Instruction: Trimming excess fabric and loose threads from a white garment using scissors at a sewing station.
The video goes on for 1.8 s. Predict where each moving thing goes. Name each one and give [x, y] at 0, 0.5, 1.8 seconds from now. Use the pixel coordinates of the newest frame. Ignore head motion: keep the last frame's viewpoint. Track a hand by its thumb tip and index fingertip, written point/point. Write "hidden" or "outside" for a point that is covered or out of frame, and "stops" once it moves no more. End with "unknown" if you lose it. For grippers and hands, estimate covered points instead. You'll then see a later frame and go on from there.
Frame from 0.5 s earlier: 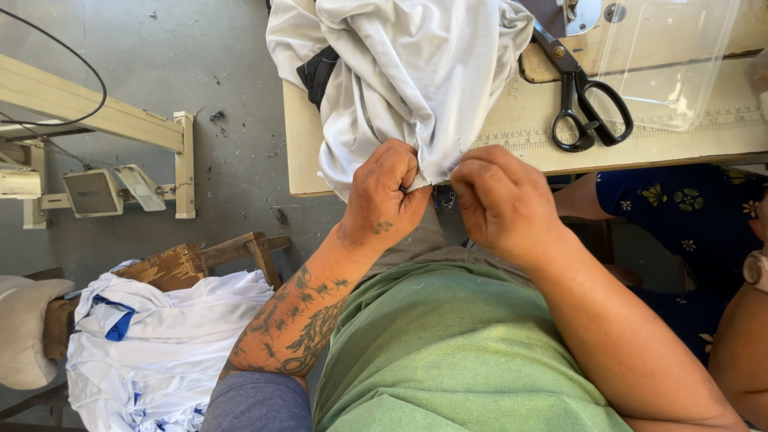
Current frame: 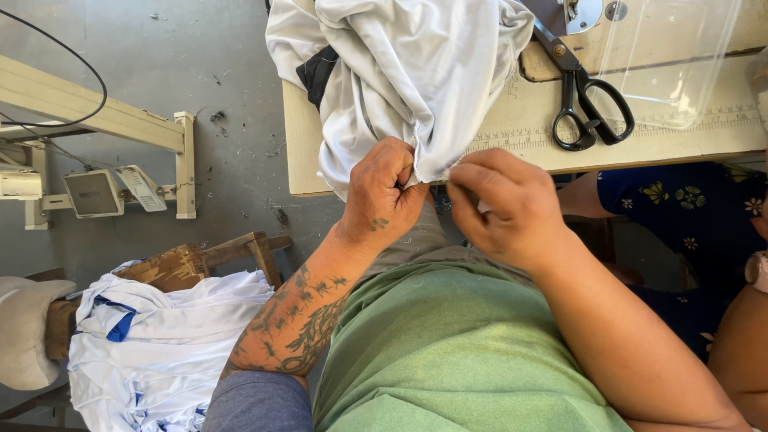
white garment: [408, 84] [404, 80] [381, 87]
left hand: [427, 159]/[394, 189] [422, 157]/[393, 184] [323, 62]/[312, 98]
right hand: [447, 184]/[450, 179] [466, 177]/[469, 179] outside/[490, 8]

